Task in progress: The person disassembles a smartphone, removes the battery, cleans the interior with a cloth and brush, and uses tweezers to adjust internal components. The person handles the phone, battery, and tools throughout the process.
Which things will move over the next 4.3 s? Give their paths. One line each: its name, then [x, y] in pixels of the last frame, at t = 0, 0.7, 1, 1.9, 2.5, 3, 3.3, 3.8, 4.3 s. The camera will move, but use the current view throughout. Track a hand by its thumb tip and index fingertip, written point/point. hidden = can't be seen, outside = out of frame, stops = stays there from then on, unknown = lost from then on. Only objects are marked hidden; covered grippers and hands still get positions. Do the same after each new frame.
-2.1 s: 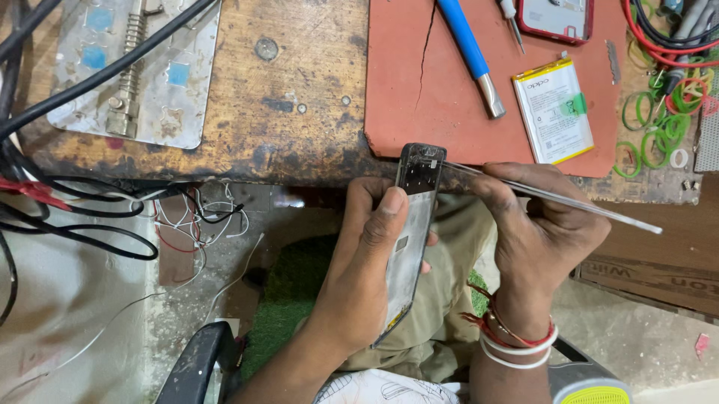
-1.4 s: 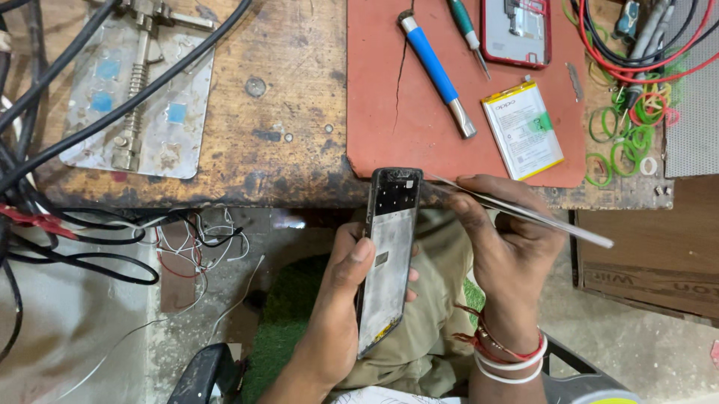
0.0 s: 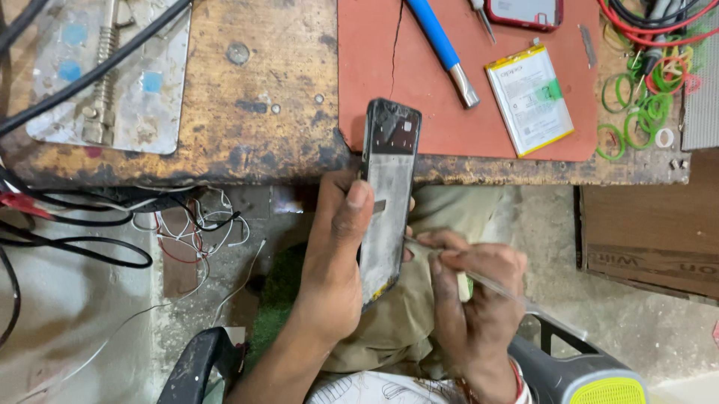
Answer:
smartphone frame: [388, 200] [388, 193] [388, 205] [397, 200] [399, 94] [399, 108] [395, 82] [395, 64] [316, 177]
metal tweezers: [494, 286] [515, 215] [516, 188] [482, 314] [516, 168] [521, 189] [514, 147] [505, 200] [421, 76]
left hand: [351, 190]/[380, 192] [357, 189]/[376, 188] [353, 191]/[378, 190] [366, 201]/[387, 195] [353, 58]/[395, 51] [351, 94]/[378, 31] [353, 56]/[396, 40] [354, 54]/[380, 23] [233, 184]/[346, 139]
right hand: [441, 258]/[453, 255] [449, 203]/[467, 196] [451, 177]/[469, 165] [431, 294]/[441, 297] [449, 148]/[465, 146] [449, 181]/[472, 173] [448, 136]/[461, 132] [431, 166]/[449, 167] [442, 85]/[476, 52]

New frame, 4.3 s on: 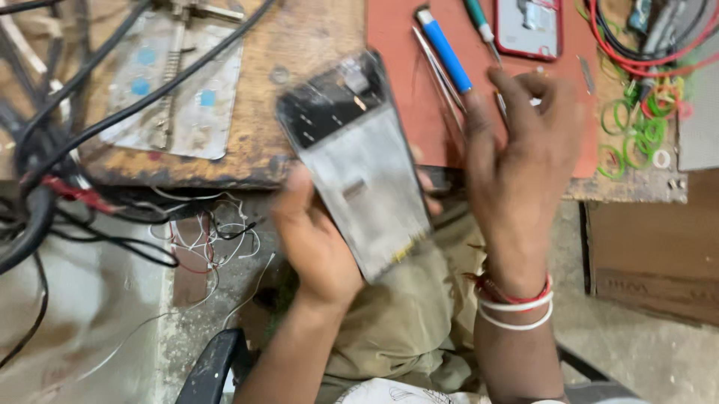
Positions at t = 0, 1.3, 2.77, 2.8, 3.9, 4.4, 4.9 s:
smartphone frame: [355, 166] [399, 227] [397, 227] [399, 233] [360, 246] [342, 246] [359, 261]
blue-handled brush: [449, 61] [495, 186] [500, 272] [499, 261] [445, 348] [445, 351] [469, 337]
left hand: [287, 167]/[381, 137] [358, 209]/[393, 155] [353, 207]/[414, 198] [353, 209]/[419, 208] [284, 298]/[348, 172] [267, 294]/[333, 173] [296, 359]/[339, 194]
right hand: [461, 98]/[490, 72] [443, 170]/[453, 155] [428, 244]/[436, 225] [438, 232]/[446, 213] [401, 317]/[401, 299] [396, 337]/[397, 316] [422, 323]/[407, 314]

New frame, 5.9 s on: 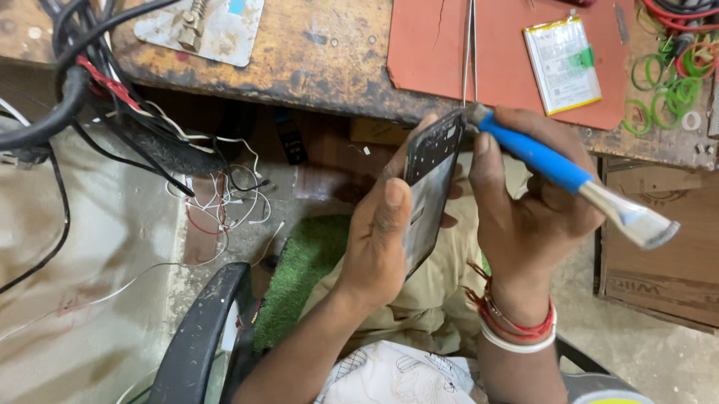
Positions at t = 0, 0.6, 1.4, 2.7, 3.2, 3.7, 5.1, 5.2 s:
smartphone frame: [429, 191] [403, 178] [439, 217] [407, 234] [388, 215] [296, 93] [462, 234] [464, 242]
blue-handled brush: [556, 168] [495, 246] [566, 240] [558, 374] [621, 301] [553, 259] [525, 289] [526, 274]
white cloth: hidden hidden hidden hidden hidden [474, 223] [496, 227] [527, 195]
left hand: [388, 189]/[422, 128] [352, 187]/[391, 120] [389, 219]/[437, 152] [325, 196]/[450, 179] [312, 178]/[427, 165] [273, 58]/[294, 52] [423, 215]/[457, 199] [426, 224]/[459, 204]
right hand: [484, 135]/[506, 124] [446, 215]/[457, 199] [502, 180]/[524, 169] outside/[530, 369] [662, 289]/[643, 244] [540, 244]/[537, 238] [502, 249]/[522, 208] [514, 235]/[539, 196]

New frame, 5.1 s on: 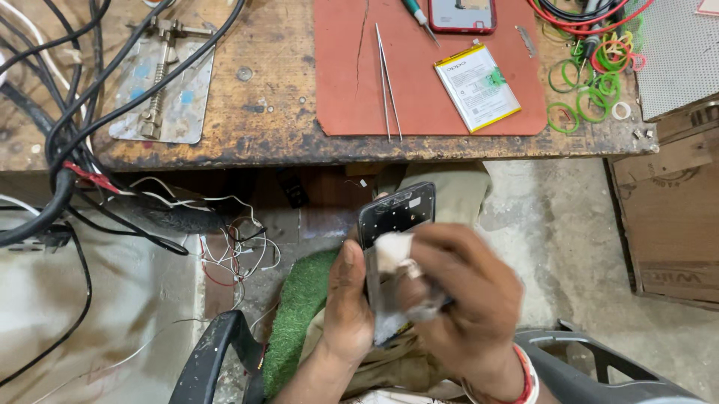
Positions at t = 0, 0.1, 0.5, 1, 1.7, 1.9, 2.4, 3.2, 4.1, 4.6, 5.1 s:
smartphone frame: [393, 258] [394, 266] [390, 282] [388, 292] [401, 295] [401, 303] [403, 304] [404, 312] [470, 313] [522, 314] [487, 311]
blue-handled brush: [427, 305] [426, 291] [409, 300] [408, 316] [546, 344] [590, 287] [509, 335] [440, 327] [585, 292] [618, 281] [618, 301]
white cloth: [394, 251] [414, 219] [400, 232] [399, 245] [487, 299] [549, 231] [450, 264] [407, 251] [550, 235] [583, 212] [604, 229]
left hand: [349, 248]/[389, 226] [351, 256]/[390, 230] [340, 264]/[392, 250] [336, 272]/[396, 255] [332, 258]/[436, 259] [330, 260]/[441, 254] [333, 274]/[418, 253] [362, 283]/[409, 250] [366, 248]/[503, 241] [375, 251]/[513, 248] [396, 251]/[529, 255]
right hand: [412, 269]/[406, 232] [418, 255]/[417, 219] [410, 271]/[408, 237] [403, 278]/[410, 247] [508, 303]/[496, 288] [544, 236]/[555, 227] [460, 271]/[470, 249] [428, 269]/[437, 238] [543, 230]/[555, 221] [566, 224]/[584, 201] [581, 237]/[586, 220]

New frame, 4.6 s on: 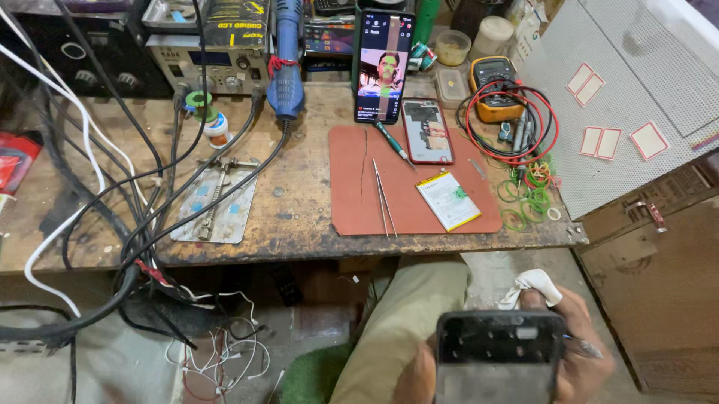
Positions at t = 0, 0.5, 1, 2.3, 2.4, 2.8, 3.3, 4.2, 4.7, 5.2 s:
smartphone frame: [497, 370] [473, 375] [465, 374] [435, 343] [433, 346] [436, 364] [430, 375] [438, 366] [420, 359] [414, 359]
blue-handled brush: [579, 346] [576, 361] [574, 364] [497, 343] [490, 344] [501, 378] [495, 399] [498, 366] [497, 348] [503, 344]
white cloth: [531, 287] [545, 298] [541, 305] [501, 203] stops
left hand: [378, 325]/[483, 318] [395, 327]/[499, 325] [391, 324]/[501, 324] [379, 311]/[420, 287] [376, 312]/[413, 286] [396, 310]/[401, 309] [391, 317]/[391, 324] [377, 300]/[439, 275] [363, 303]/[425, 270] [358, 307]/[419, 270]
right hand: [527, 300]/[537, 281] [538, 309]/[540, 295] [533, 313]/[547, 305] [464, 335]/[470, 295] [457, 342]/[464, 303] [461, 359]/[479, 324] [451, 373]/[472, 337] [466, 349]/[477, 317] [557, 353]/[505, 324] [549, 352]/[501, 323]

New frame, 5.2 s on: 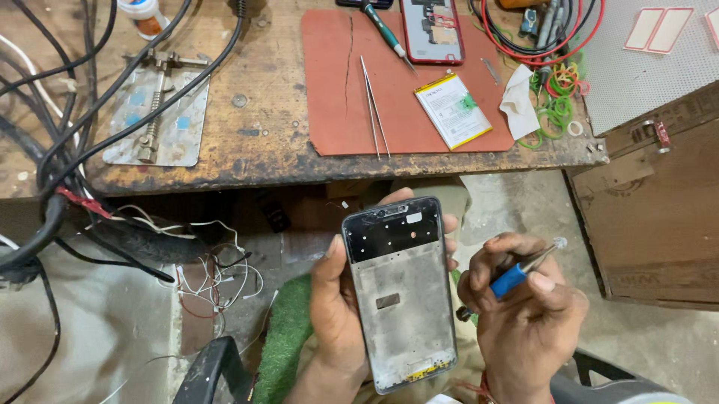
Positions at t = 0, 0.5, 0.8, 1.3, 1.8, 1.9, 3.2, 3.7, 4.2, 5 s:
smartphone frame: [400, 294] [394, 292] [391, 295] [389, 294] [362, 249] [364, 214] [370, 178] [358, 183] [338, 184] [332, 194]
blue-handled brush: [510, 279] [506, 279] [502, 278] [496, 256] [516, 107] [523, 109] [524, 125] stops
left hand: [333, 238]/[408, 193] [327, 238]/[397, 188] [325, 247]/[395, 193] [328, 257]/[386, 198] [290, 204]/[364, 177] [290, 175]/[361, 148] [263, 137]/[352, 90] [254, 155]/[327, 97] [224, 180]/[285, 105] [232, 194]/[284, 118]
right hand: [547, 280]/[496, 250] [550, 278]/[496, 251] [542, 276]/[494, 251] [513, 231]/[504, 190] [530, 119]/[549, 92] [525, 137]/[539, 122] [368, 323]/[360, 247] [394, 287]/[352, 245] [360, 325]/[352, 254] [354, 298]/[359, 235]

